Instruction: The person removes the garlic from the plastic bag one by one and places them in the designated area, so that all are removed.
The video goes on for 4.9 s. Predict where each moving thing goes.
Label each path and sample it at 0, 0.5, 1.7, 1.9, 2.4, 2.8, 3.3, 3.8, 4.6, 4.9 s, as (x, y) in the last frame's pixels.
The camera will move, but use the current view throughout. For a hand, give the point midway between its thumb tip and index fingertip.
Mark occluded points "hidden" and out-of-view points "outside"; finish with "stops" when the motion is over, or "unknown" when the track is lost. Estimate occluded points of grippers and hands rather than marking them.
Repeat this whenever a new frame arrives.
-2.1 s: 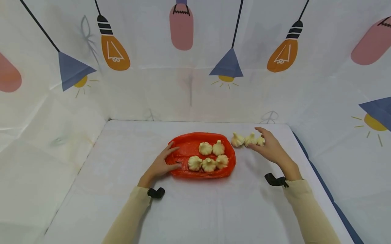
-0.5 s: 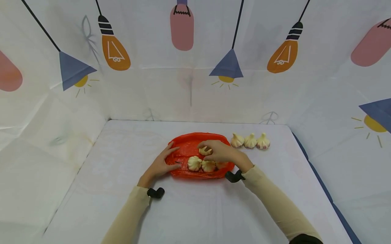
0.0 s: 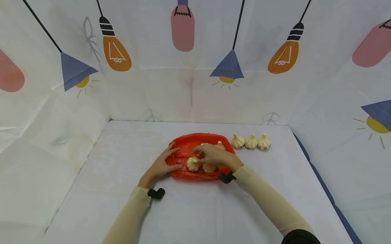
white garlic bulb: (193, 164) (191, 163) (189, 163) (189, 164) (190, 161) (195, 154) (207, 147) (227, 137) (255, 140) (263, 142)
right hand: (194, 161) (189, 163) (191, 164) (191, 164) (192, 161) (197, 156) (210, 148) (232, 139) (261, 143) (269, 145)

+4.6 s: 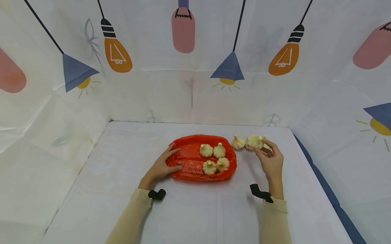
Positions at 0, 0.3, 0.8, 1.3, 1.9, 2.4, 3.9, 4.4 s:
white garlic bulb: (255, 142) (264, 144) (276, 148) (282, 149) (282, 150) (279, 151) (277, 147) (278, 148)
right hand: (261, 145) (270, 147) (282, 152) (290, 150) (289, 152) (286, 152) (284, 149) (287, 150)

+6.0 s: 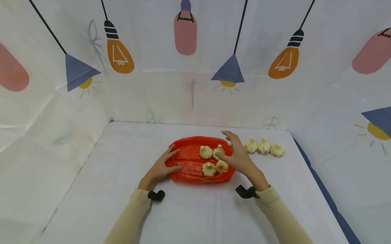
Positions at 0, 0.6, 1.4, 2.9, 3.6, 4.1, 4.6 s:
white garlic bulb: (206, 152) (206, 152) (205, 152) (205, 152) (198, 149) (196, 151) (194, 150)
right hand: (220, 144) (211, 148) (204, 147) (204, 152) (198, 149) (195, 153) (194, 151)

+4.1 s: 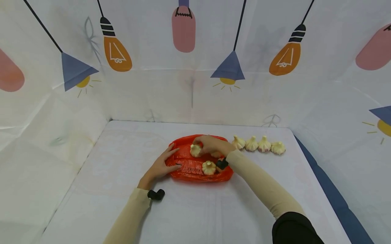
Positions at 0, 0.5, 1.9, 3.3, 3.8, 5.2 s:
white garlic bulb: (196, 150) (194, 149) (197, 142) (240, 143) (246, 150) (240, 156)
right hand: (195, 152) (194, 151) (198, 142) (245, 145) (251, 153) (243, 157)

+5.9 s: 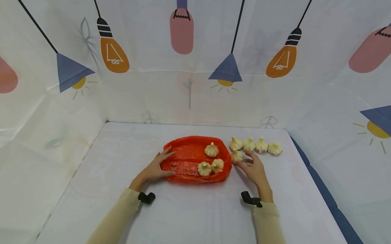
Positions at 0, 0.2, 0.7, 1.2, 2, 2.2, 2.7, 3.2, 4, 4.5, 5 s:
white garlic bulb: (205, 169) (205, 169) (205, 169) (205, 169) (205, 169) (205, 169) (205, 169) (200, 168) (192, 166) (190, 166) (188, 167)
right hand: (242, 157) (244, 155) (240, 145) (222, 143) (207, 152) (206, 156) (204, 164) (199, 165) (192, 166) (189, 168) (189, 167)

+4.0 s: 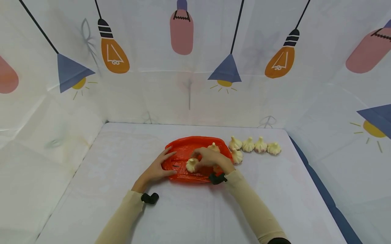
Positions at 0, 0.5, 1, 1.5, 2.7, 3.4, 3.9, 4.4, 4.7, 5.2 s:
white garlic bulb: (192, 165) (190, 166) (188, 166) (189, 165) (206, 153) (220, 150) (238, 147) (247, 150) (249, 153) (253, 157)
right hand: (192, 166) (189, 167) (189, 167) (190, 166) (208, 154) (224, 151) (243, 150) (253, 152) (255, 155) (258, 158)

